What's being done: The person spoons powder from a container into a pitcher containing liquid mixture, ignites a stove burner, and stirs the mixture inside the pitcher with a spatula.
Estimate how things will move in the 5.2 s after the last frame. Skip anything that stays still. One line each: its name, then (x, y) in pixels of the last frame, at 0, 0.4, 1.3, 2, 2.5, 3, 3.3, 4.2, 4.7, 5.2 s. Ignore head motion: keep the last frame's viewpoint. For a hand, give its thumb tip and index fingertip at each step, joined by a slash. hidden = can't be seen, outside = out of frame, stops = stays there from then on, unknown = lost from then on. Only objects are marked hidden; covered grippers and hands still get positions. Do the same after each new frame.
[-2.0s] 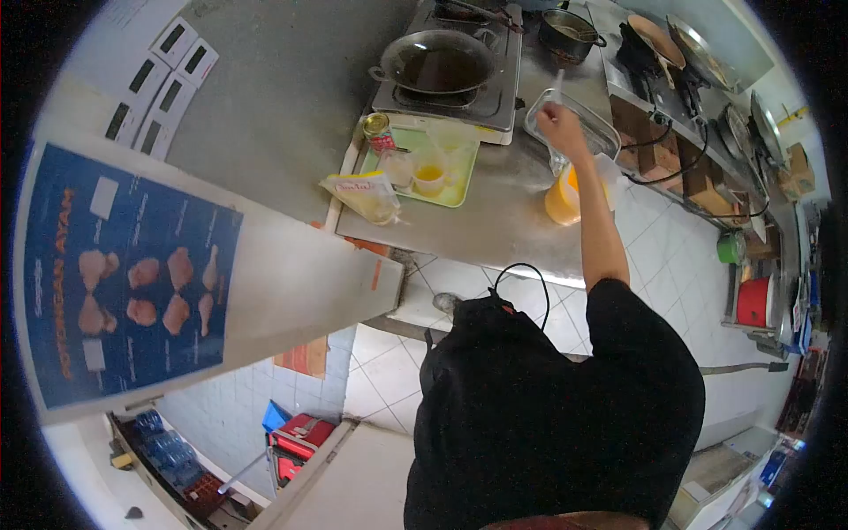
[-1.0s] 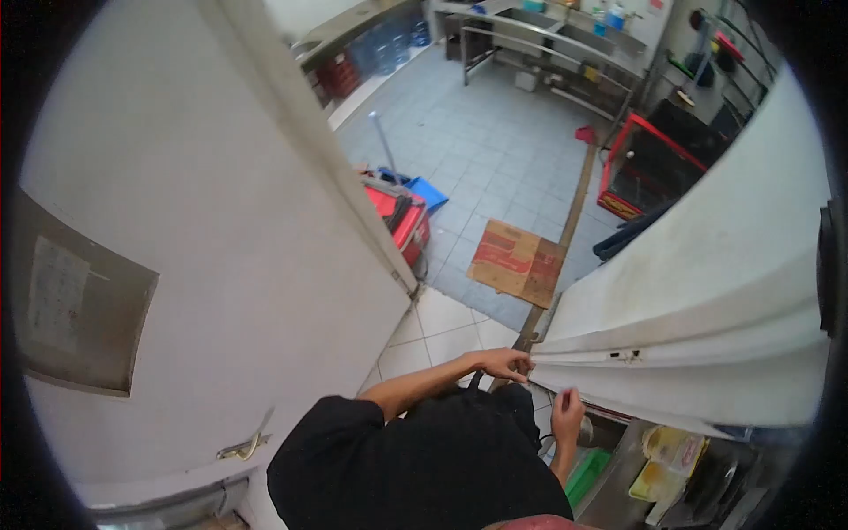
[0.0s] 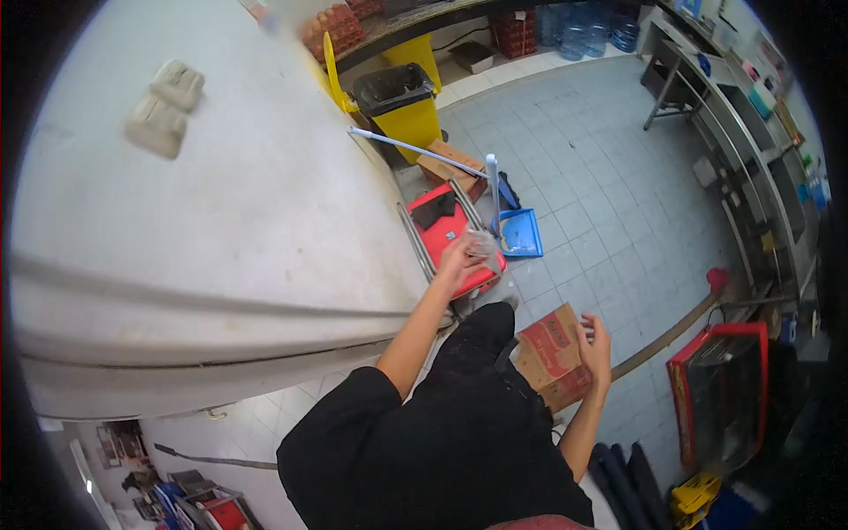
clear plastic bag: (480, 246) (513, 163) (462, 70) hidden hidden hidden hidden hidden hidden hidden
left hand: (471, 241)/(477, 240) (503, 159)/(507, 164) (492, 97)/(490, 105) (616, 144)/(622, 149) (640, 184)/(643, 181) (629, 309)/(627, 309) (628, 310)/(631, 310) (438, 508)/(442, 505) outside outside
right hand: (579, 328)/(584, 318) (610, 265)/(611, 264) (454, 64)/(455, 69) (493, 118)/(493, 120) (510, 120)/(512, 122) (554, 159)/(557, 165) (531, 252)/(532, 251) (426, 383)/(433, 380) (364, 487)/(367, 483) outside

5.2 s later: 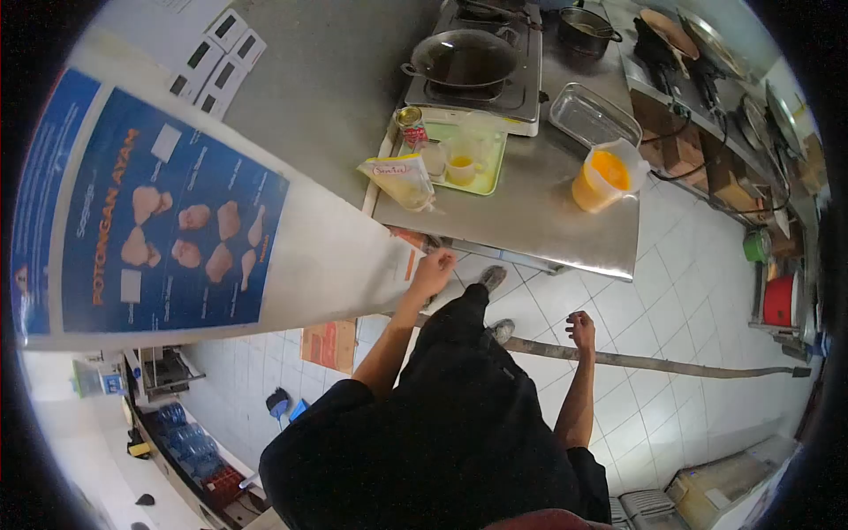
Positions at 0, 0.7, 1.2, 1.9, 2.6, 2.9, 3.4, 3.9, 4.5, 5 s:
red-labeled powder tin: (412, 130) (416, 125) (420, 124) (522, 117) (569, 212) (567, 213) (569, 215) (572, 209) (586, 162) (584, 168)
round gold tin lid: (408, 117) (408, 118) (409, 115) (508, 112) (565, 211) (560, 206) (534, 189) (531, 204) hidden hidden
small metal spoon: hidden hidden hidden hidden hidden hidden (567, 210) (570, 204) (582, 157) (601, 141)
left hand: (456, 261)/(453, 258) (419, 135)/(405, 106) (420, 130)/(409, 112) (517, 134)/(514, 102) (572, 227)/(575, 192) (564, 205)/(561, 195) (531, 192)/(532, 187) (542, 227)/(535, 199) (588, 197)/(581, 161) (593, 186)/(587, 153)
right hand: (573, 316)/(569, 318) (577, 315)/(573, 316) (585, 310)/(581, 311) (598, 260)/(596, 260) (558, 229)/(568, 205) (561, 226)/(570, 204) (566, 229)/(577, 203) (568, 224)/(580, 195) (595, 162)/(598, 131) (611, 157)/(612, 148)

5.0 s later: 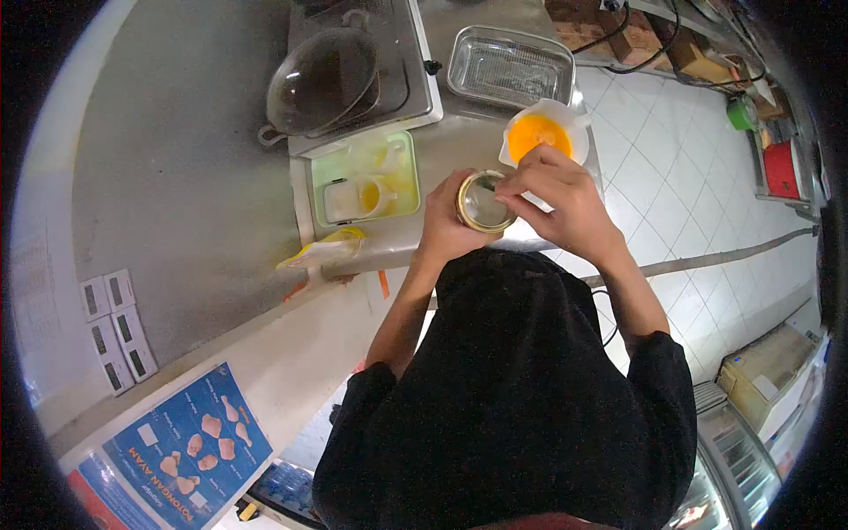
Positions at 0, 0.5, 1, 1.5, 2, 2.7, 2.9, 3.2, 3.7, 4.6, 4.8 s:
red-labeled powder tin: (486, 203) (509, 179) (495, 155) (497, 163) (496, 177) stops
small metal spoon: (488, 187) (527, 173) (589, 117) (569, 138) (516, 177) (565, 139) (577, 132) (516, 182) (523, 162) (519, 170) (530, 155)
left hand: (506, 220)/(485, 177) (516, 194)/(497, 156) (510, 177)/(483, 140) (509, 184)/(483, 149) (509, 191)/(482, 155) stops
right hand: (509, 205)/(507, 193) (542, 163)/(542, 162) (610, 127)/(610, 123) (595, 148)/(597, 146) (532, 172)/(534, 168) (580, 148)/(581, 145) (595, 149)/(598, 147) (532, 183)/(536, 180) (548, 152)/(545, 152) (541, 161)/(542, 160) (561, 144)/(560, 146)

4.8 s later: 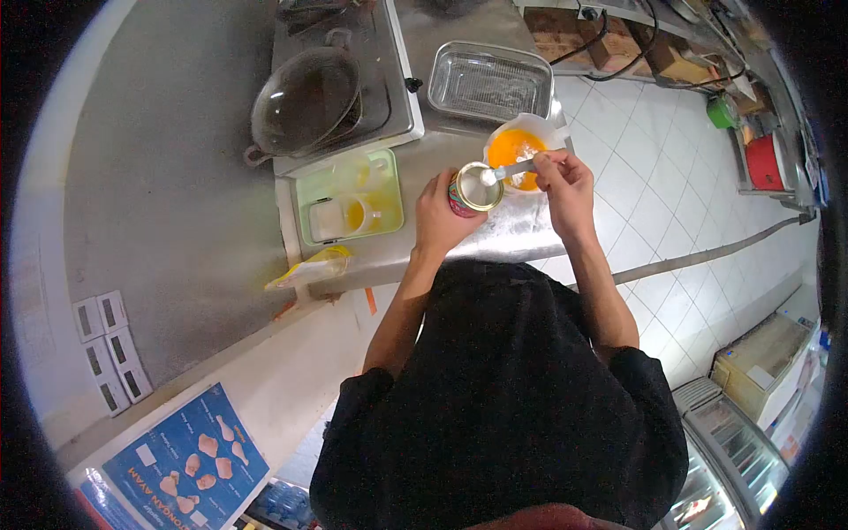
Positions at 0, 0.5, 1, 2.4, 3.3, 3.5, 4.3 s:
red-labeled powder tin: (474, 189) (473, 191) (456, 200) hidden (275, 215) (268, 204) (300, 182)
round gold tin lid: hidden hidden hidden hidden (248, 225) (250, 209) (288, 182)
small metal spoon: (509, 171) (542, 146) (474, 193) hidden hidden hidden hidden
left hand: (484, 207)/(459, 176) (484, 209)/(460, 179) (477, 215)/(451, 187) (438, 242)/(419, 218) (312, 194)/(284, 200) (287, 182)/(264, 201) (321, 177)/(294, 184)
right hand: (539, 158)/(538, 161) (559, 151)/(562, 151) (488, 201)/(488, 183) (396, 246)/(390, 219) (443, 188)/(422, 127) (465, 202)/(455, 168) (470, 201)/(465, 171)

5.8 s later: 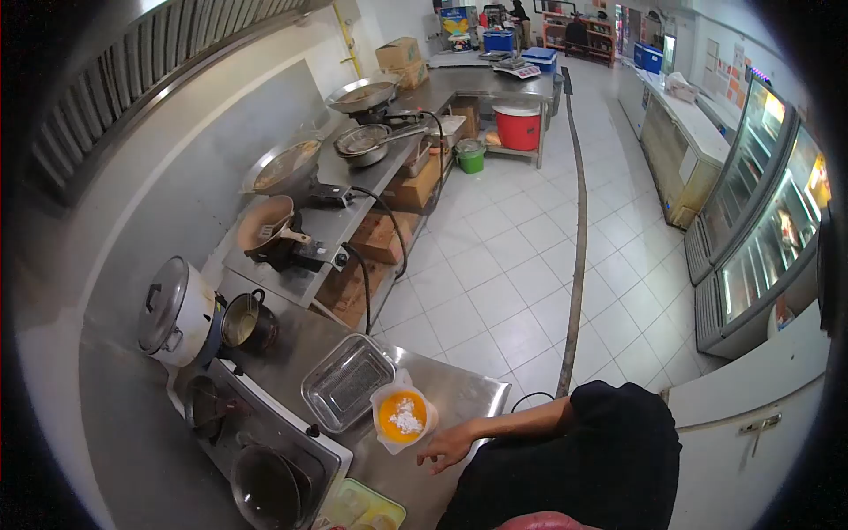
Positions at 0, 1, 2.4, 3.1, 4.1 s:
square plastic powder container: hidden (432, 469) (423, 481) (418, 485) (398, 492)
dark-rimmed square container lid: hidden (432, 465) (413, 503) (411, 503) hidden
left hand: (371, 483)/(329, 483) (456, 476)/(417, 458) (411, 503)/(413, 500) (439, 499)/(395, 495) (428, 491)/(384, 487)
right hand: (432, 474)/(421, 464) (434, 466)/(438, 459) (432, 466)/(426, 465) (429, 469)/(421, 468) (419, 472)/(412, 465)

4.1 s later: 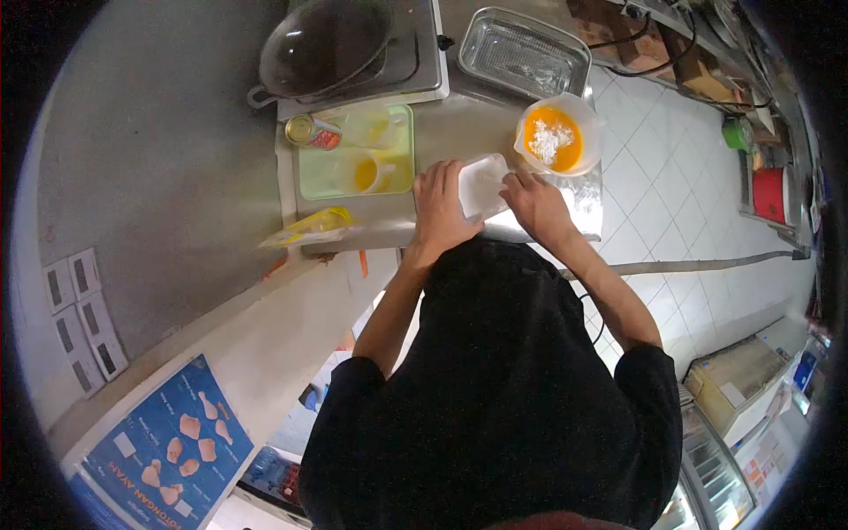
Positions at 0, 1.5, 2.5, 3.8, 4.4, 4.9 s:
square plastic powder container: (481, 187) (488, 170) (490, 170) (490, 166) (486, 160) (481, 184)
small white plastic spoon: hidden (521, 168) (511, 188) (510, 183) (574, 142) hidden
left hand: (482, 215)/(464, 161) (490, 204)/(459, 144) (494, 201)/(471, 141) (493, 197)/(469, 139) (490, 195)/(458, 136) (487, 213)/(461, 160)
right hand: (505, 193)/(510, 181) (529, 167)/(526, 172) (509, 190)/(510, 186) (510, 184)/(508, 182) (596, 145)/(597, 140) (499, 193)/(491, 176)

